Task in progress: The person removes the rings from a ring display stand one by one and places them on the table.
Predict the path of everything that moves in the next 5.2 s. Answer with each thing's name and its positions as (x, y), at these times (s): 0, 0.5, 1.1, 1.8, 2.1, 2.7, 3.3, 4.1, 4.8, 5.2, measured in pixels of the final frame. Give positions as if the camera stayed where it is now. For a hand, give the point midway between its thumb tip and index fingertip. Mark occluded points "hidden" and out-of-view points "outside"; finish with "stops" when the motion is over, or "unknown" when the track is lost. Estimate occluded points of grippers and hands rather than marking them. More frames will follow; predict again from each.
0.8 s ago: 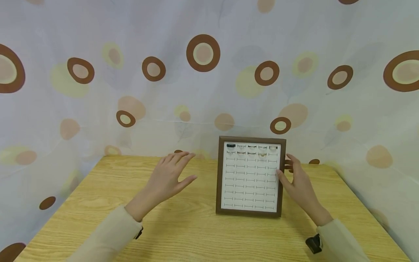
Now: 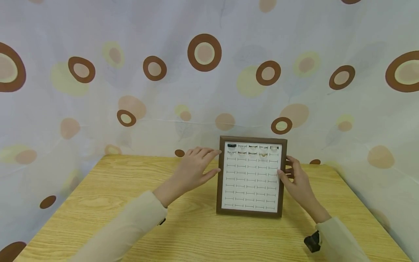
thin silver ring: (232, 153) (232, 153) (232, 153) (232, 152) (232, 152) (232, 152) (233, 152) (205, 165) (196, 185) (195, 190)
left hand: (225, 159) (236, 156) (238, 150) (238, 148) (238, 148) (238, 148) (237, 149) (212, 161) (204, 179) (203, 185)

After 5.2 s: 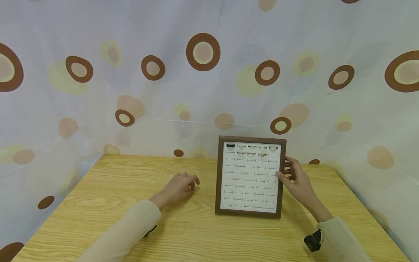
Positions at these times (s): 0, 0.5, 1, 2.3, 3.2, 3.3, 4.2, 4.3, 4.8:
left hand: (202, 185) (202, 186) (204, 181) (226, 157) (237, 145) stops

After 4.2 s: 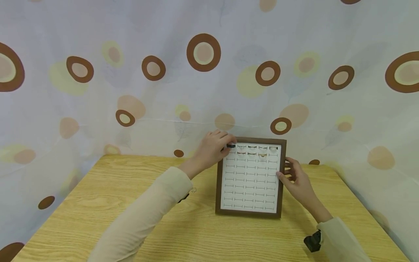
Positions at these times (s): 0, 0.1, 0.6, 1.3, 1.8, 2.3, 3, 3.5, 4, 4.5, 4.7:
wide black ring: (231, 146) (231, 145) (230, 146) (230, 146) (231, 146) (229, 146) (220, 145) (200, 157) (185, 182) (182, 190) (182, 190)
left hand: (237, 145) (237, 145) (237, 146) (236, 145) (236, 146) (236, 147) (228, 146) (208, 158) (194, 181) (191, 189) (191, 189)

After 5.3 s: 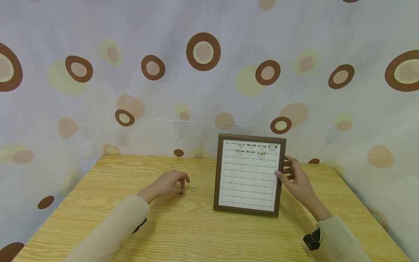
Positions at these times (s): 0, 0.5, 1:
left hand: (193, 184) (204, 169) (220, 160)

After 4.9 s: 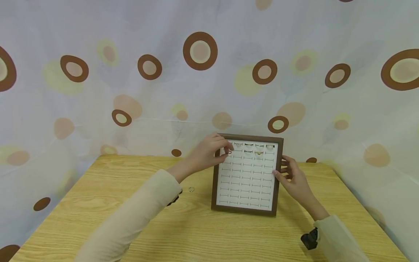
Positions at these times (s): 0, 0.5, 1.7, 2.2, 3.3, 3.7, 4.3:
thin rose gold ring: (229, 152) (203, 169) (191, 197) stops
left hand: (233, 151) (210, 167) (199, 195) (204, 185) (229, 152) (236, 145) (243, 143)

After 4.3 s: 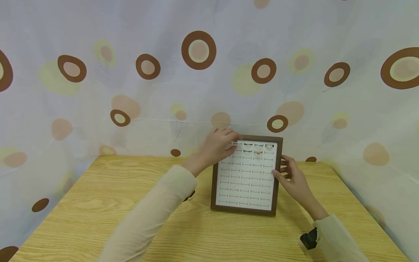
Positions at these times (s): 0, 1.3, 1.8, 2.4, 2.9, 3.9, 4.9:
thin silver ring: (238, 144) (238, 144) (239, 144) (223, 149) (193, 166) (182, 197) hidden
left hand: (243, 143) (245, 141) (245, 141) (228, 146) (200, 163) (189, 193) (195, 188)

